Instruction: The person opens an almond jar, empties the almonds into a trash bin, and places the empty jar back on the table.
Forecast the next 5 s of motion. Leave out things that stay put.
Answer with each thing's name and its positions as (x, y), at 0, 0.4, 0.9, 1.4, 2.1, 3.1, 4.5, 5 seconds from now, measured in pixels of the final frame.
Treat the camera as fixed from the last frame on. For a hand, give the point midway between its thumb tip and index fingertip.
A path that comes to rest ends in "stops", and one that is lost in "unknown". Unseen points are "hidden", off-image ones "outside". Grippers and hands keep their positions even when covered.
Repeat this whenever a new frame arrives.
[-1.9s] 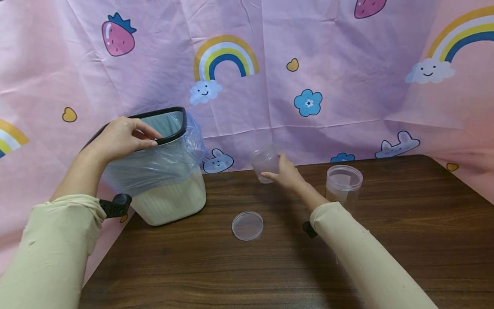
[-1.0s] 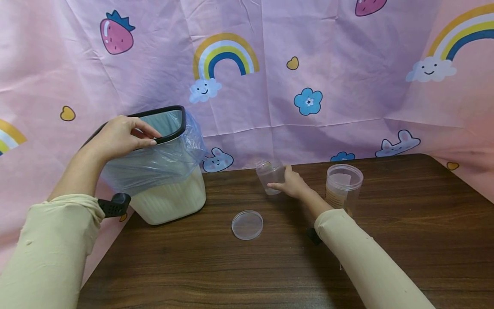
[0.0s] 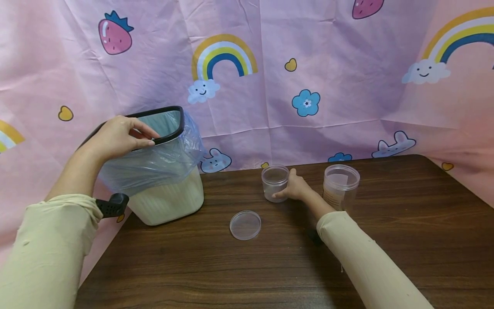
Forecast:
left hand: (150, 141) (149, 140) (150, 140) (153, 138) (176, 125) (255, 132) (319, 165) (322, 174)
right hand: (274, 185) (274, 185) (274, 183) (273, 175) (281, 152) (327, 132) (352, 176) (346, 185)

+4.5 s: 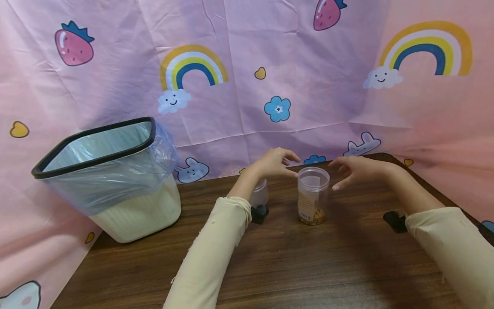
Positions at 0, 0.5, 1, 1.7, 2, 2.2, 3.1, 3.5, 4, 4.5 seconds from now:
tall clear almond jar with label: (313, 197) (313, 197) (311, 196) (313, 191) (314, 188) (313, 188) (313, 181) (313, 181) (315, 182) (321, 185)
clear almond jar lid: (313, 178) (313, 178) (313, 178) (309, 175) (307, 175) (306, 176) (293, 172) (293, 171) (295, 173) (296, 177)
left hand: (291, 169) (295, 177) (297, 178) (297, 176) (301, 175) (301, 178) (292, 174) (290, 171) stops
right hand: (322, 177) (317, 186) (310, 190) (308, 186) (311, 186) (310, 187) (300, 178) (299, 177) (303, 177) (305, 181)

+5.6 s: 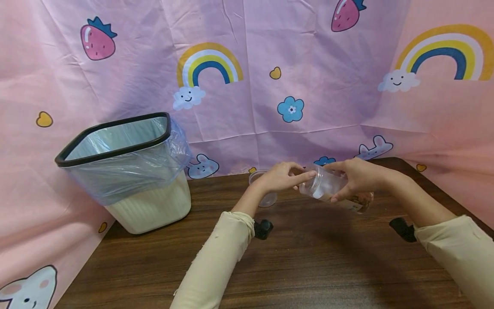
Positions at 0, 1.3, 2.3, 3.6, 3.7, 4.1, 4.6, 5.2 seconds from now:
clear almond jar lid: (310, 180) (311, 180) (310, 183) (307, 185) (305, 186) (304, 198) (303, 209) (302, 213)
left hand: (301, 174) (304, 172) (301, 174) (303, 180) (301, 182) (299, 194) (299, 205) (298, 208)

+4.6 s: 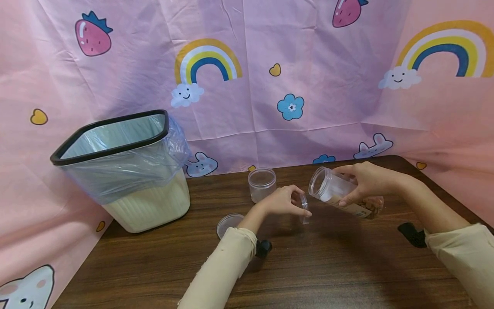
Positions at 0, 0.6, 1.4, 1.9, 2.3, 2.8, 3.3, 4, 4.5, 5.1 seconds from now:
clear almond jar lid: (303, 208) (302, 211) (298, 213) (291, 217) (288, 219) (287, 221) stops
left hand: (298, 203) (298, 207) (292, 208) (282, 212) (277, 216) (275, 220) (274, 221) (274, 223) (273, 219) (264, 208)

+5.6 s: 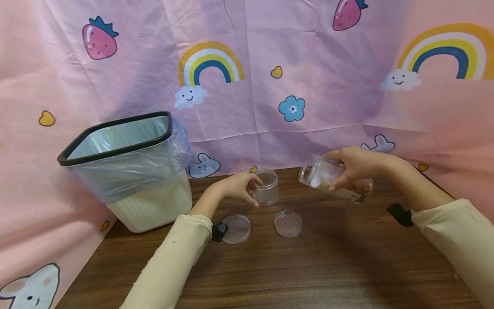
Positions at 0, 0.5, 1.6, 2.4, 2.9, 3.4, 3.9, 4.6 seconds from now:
tall clear almond jar with label: (336, 179) (323, 164) (289, 143) (261, 131) (246, 126) (222, 128) (200, 118) (192, 116)
left hand: (254, 196) (239, 180) (199, 151) (163, 137) (144, 141) (134, 145) stops
right hand: (317, 174) (303, 159) (270, 136) (242, 124) (226, 121) (203, 123) (179, 116) (168, 114)

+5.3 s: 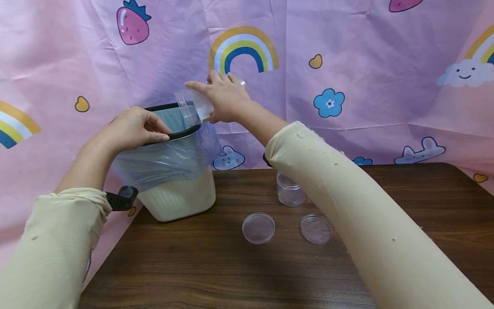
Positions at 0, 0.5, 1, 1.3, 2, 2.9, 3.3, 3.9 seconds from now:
tall clear almond jar with label: (211, 102) (209, 99) (208, 96) (207, 95) (203, 94) (200, 94) (199, 93) (198, 91)
right hand: (188, 104) (187, 102) (188, 95) (187, 90) (183, 93) (181, 95) (179, 98) (175, 101)

